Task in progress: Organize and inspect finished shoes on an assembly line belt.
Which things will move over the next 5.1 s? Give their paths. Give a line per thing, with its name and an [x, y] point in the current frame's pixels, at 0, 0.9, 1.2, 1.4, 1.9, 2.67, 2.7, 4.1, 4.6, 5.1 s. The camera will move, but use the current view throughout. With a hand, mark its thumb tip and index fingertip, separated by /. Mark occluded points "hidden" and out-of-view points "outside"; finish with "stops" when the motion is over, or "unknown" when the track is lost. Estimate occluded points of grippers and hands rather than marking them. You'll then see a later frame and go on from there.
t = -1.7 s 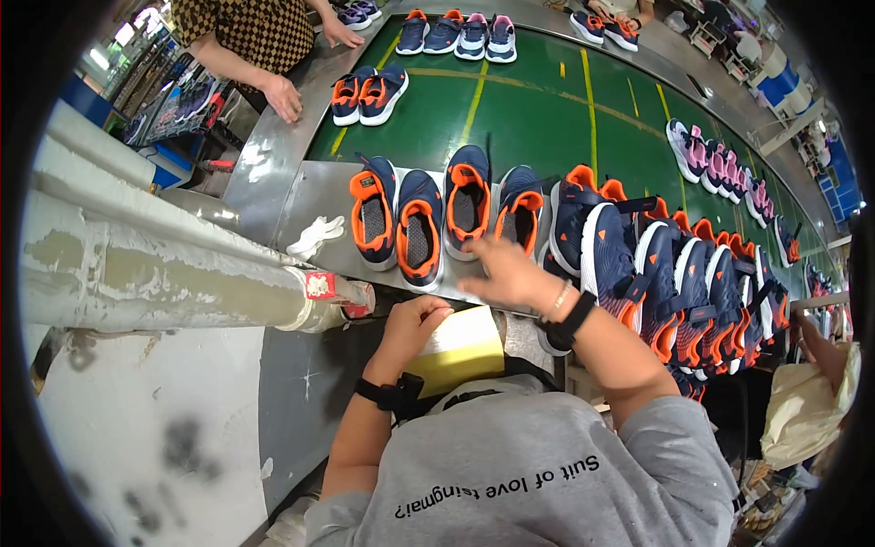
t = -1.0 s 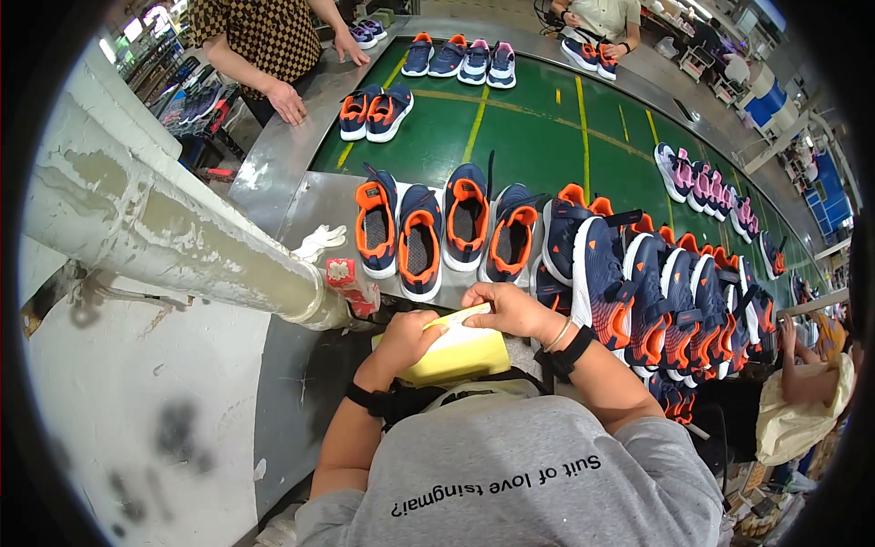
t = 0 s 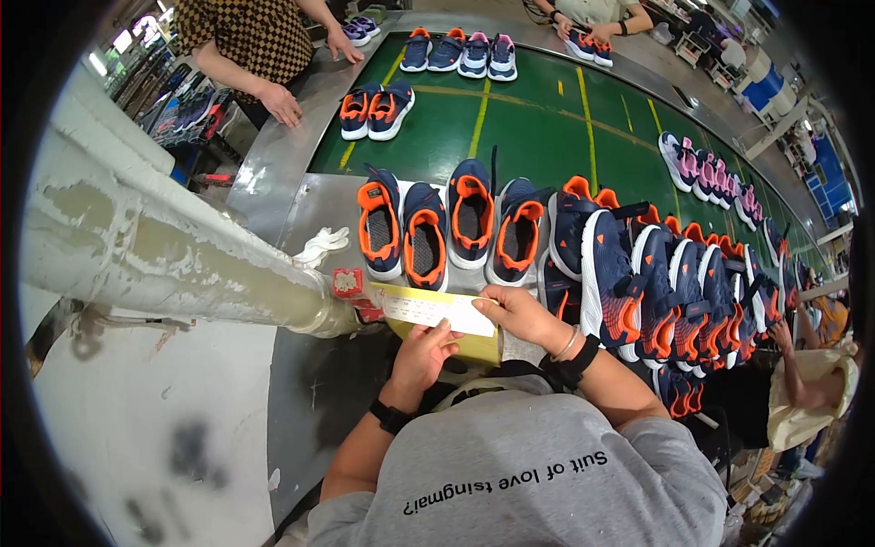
left hand: [446, 323]/[449, 314] [468, 317]/[472, 308] [463, 315]/[467, 308] [456, 316]/[461, 310] [447, 328]/[454, 330] [441, 327]/[446, 329] [441, 328]/[447, 330] [454, 317]/[463, 312] [469, 316]/[474, 311] [454, 323]/[460, 321]
right hand: [476, 304]/[479, 310] [484, 307]/[485, 300] [480, 310]/[482, 306] [474, 306]/[475, 301] [467, 292]/[467, 286] [469, 217]/[472, 216] [469, 217]/[471, 217] [489, 311]/[496, 306] [494, 315]/[493, 310] [462, 282]/[466, 281]

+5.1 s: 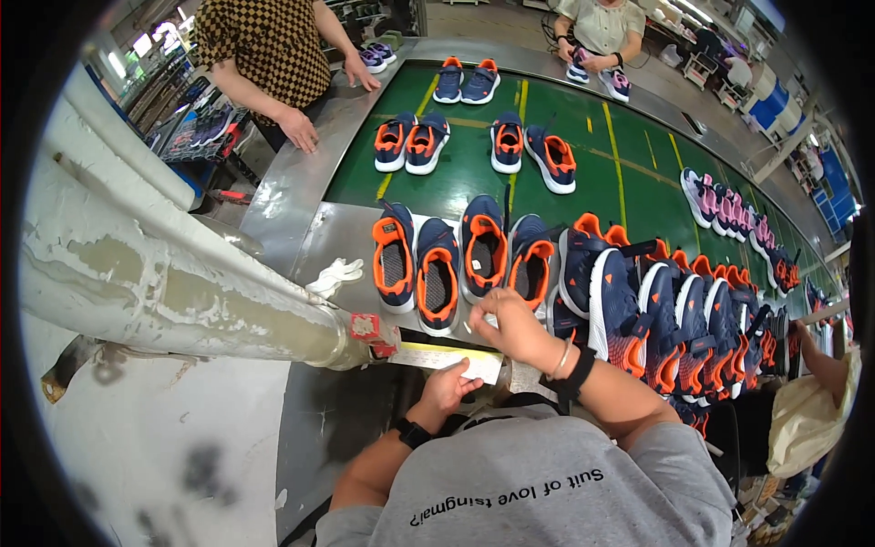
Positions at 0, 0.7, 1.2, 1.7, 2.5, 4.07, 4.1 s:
left hand: [466, 360]/[471, 357] [460, 376]/[464, 372] [461, 374]/[464, 369] [461, 375]/[462, 369] [462, 374]/[463, 370] [449, 372]/[455, 370] [450, 371]/[456, 371]
right hand: [474, 323]/[478, 322] [393, 262]/[393, 263] [396, 273]/[399, 269] [399, 273]/[400, 270] [391, 275]/[392, 272] [417, 249]/[421, 249] [436, 244]/[441, 242]

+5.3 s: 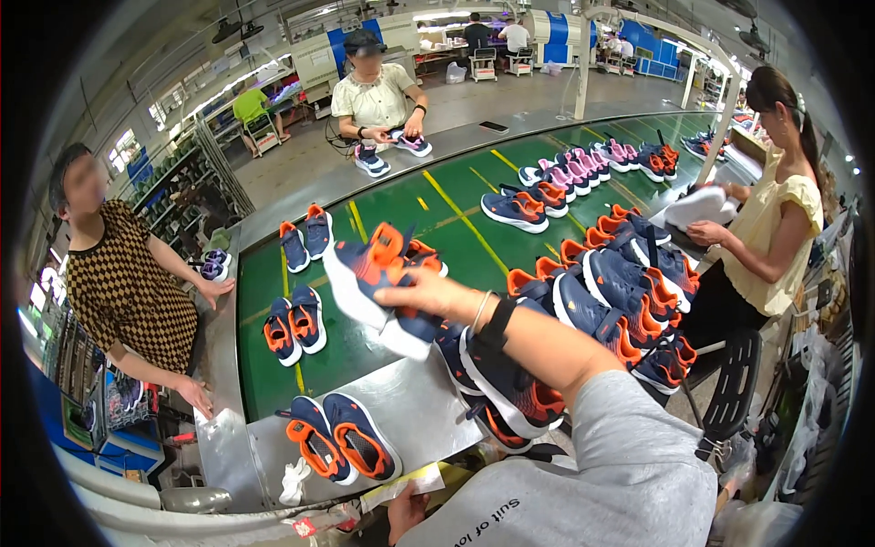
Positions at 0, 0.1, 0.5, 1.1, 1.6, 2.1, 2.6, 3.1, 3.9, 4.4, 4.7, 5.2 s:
yellow sticker sheet: [403, 488] [402, 490] [405, 503] [401, 508] [422, 492] [430, 495] [423, 489] [420, 483] [424, 491] [434, 501] [402, 454] [389, 449]
pair of navy and orange sneakers: [386, 291] [410, 253] [476, 204] [474, 229] [517, 216] stops
pair of navy and orange sneakers: [342, 439] [342, 439] [342, 439] [342, 439] [342, 439] [344, 433] [398, 210] [429, 223] [446, 237] stops
navy and orange sneaker: [369, 274] [369, 274] [369, 274] [369, 274] [369, 274] [369, 274] [369, 274] [369, 274] [369, 274] [359, 300] [373, 292] [373, 292]
navy and orange sneaker: [422, 257] [422, 257] [422, 257] [422, 257] [422, 257] [422, 257] [422, 257] [422, 257] [389, 285] [396, 298] [407, 289] [407, 289]
left hand: [410, 485]/[410, 481] [411, 488]/[411, 485] [414, 495]/[425, 500] [412, 502]/[424, 510] [434, 486]/[435, 483] [448, 490]/[448, 485] [441, 484]/[437, 480] [437, 482]/[434, 483] [439, 486]/[442, 489] [458, 494]/[456, 497] [417, 444]/[414, 440] [402, 431]/[401, 423]
right hand: [381, 298]/[385, 299] [407, 266]/[413, 263] [466, 224]/[480, 213] [474, 253]/[479, 241] [386, 344]/[367, 325] [361, 478]/[349, 453] [410, 255]/[407, 236] [440, 253]/[437, 237] [393, 286]/[394, 277] [375, 318]/[375, 313] [363, 352]/[365, 339] [420, 411]/[415, 405]

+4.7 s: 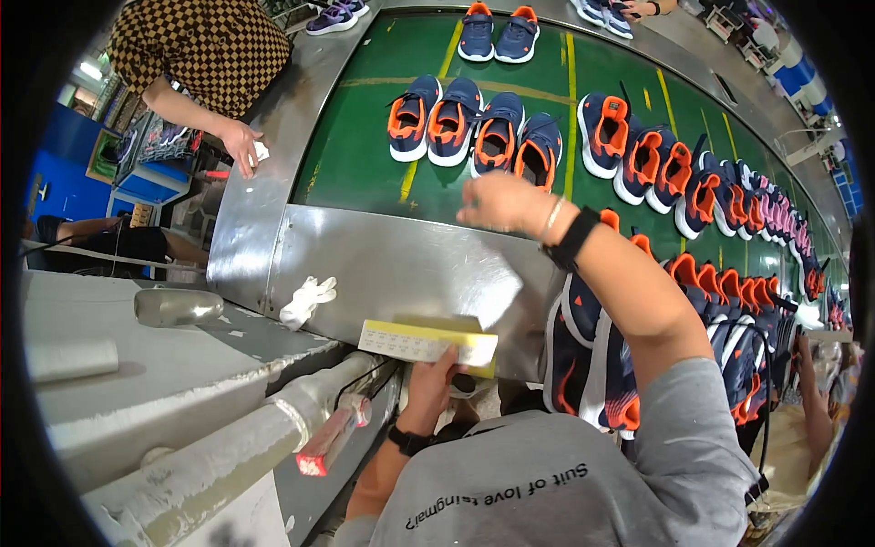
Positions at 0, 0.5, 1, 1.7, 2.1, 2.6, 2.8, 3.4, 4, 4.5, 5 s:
yellow sticker sheet: [429, 347] [423, 351] [413, 355] [429, 356] [448, 357] [444, 342] [451, 334] [436, 328] [432, 327] stops
navy and orange sneaker: [496, 137] [496, 137] [496, 137] [496, 137] [496, 137] [496, 137] [496, 137] [528, 149] [530, 172] stops
navy and orange sneaker: [539, 153] [539, 153] [539, 153] [539, 153] [539, 153] [539, 153] [539, 153] [539, 153] [577, 176] [584, 179] [584, 179]
left hand: [451, 350]/[450, 339] [450, 341]/[455, 329] [463, 342]/[464, 329] [482, 347]/[482, 327] [510, 364]/[512, 342] [503, 349]/[504, 329] [497, 335]/[498, 317] [472, 358]/[470, 346] [472, 349]/[468, 338] stops
right hand: [466, 219]/[476, 202] [485, 337]/[485, 326] [489, 348]/[490, 335] [514, 357]/[516, 349] [535, 369]/[539, 355] [531, 370]/[530, 362] [531, 341]/[530, 335] [515, 204]/[516, 200] [539, 188]/[544, 187] stops

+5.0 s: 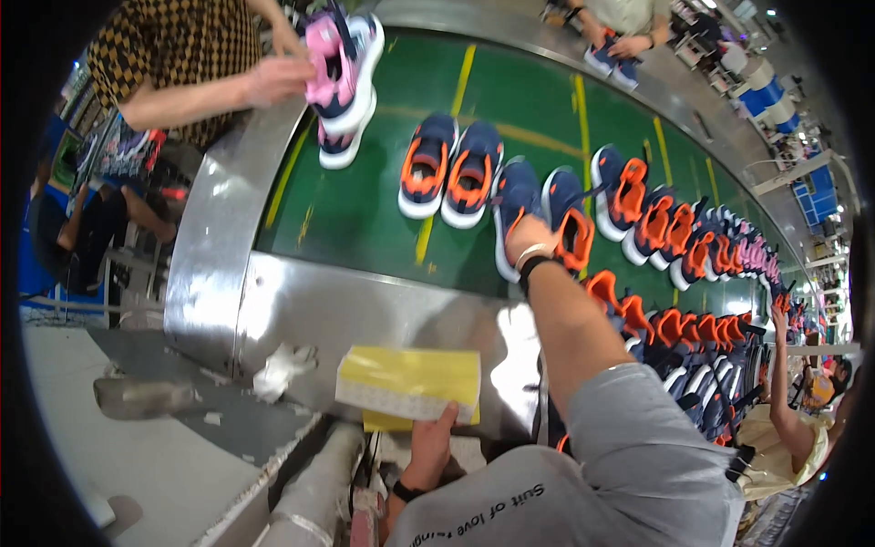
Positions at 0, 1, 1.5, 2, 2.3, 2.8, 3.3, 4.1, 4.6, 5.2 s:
yellow sticker sheet: [409, 387] [412, 393] [401, 401] [398, 404] [402, 398] stops
left hand: [453, 405]/[450, 394] [456, 409]/[452, 400] [443, 416]/[436, 405] [439, 416]/[433, 404] [444, 412]/[438, 401] [448, 409]/[441, 400] [446, 408]/[438, 397] stops
right hand: [525, 227]/[525, 230] [522, 227]/[523, 228] [553, 212]/[557, 215] [526, 246]/[527, 238] [522, 236]/[522, 232] [519, 233]/[517, 226] [517, 235]/[513, 228] [513, 237]/[512, 229] [511, 241]/[512, 229] [508, 231]/[510, 224]

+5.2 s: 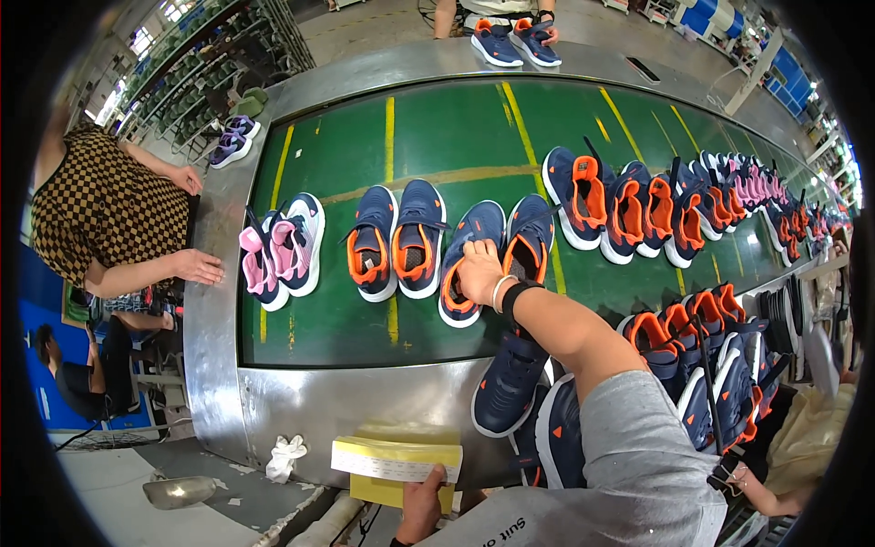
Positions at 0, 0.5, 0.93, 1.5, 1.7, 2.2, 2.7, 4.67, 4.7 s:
yellow sticker sheet: [396, 468] [400, 465] [401, 463] [401, 466] [402, 469] [388, 471] [382, 482] [372, 474] [371, 476]
navy and orange sneaker: [511, 383] [511, 383] [511, 383] [511, 383] [511, 383] [496, 361] [464, 369] [434, 436] [434, 436]
navy and orange sneaker: hidden hidden hidden hidden hidden [620, 436] [620, 436] [600, 413] [597, 410]
left hand: [440, 467]/[433, 459] [442, 465]/[437, 457] [443, 466]/[439, 459] [444, 470]/[442, 462] [443, 472]/[441, 464] [430, 474]/[430, 468] [423, 485]/[424, 478] [410, 482]/[408, 466] [408, 482]/[408, 469]
right hand: [466, 284]/[467, 275] [459, 278]/[465, 271] [460, 275]/[469, 267] [460, 277]/[471, 265] [464, 273]/[472, 262] [486, 315]/[508, 302] [468, 366]/[480, 339] [580, 498]/[574, 480] [574, 499]/[567, 481]

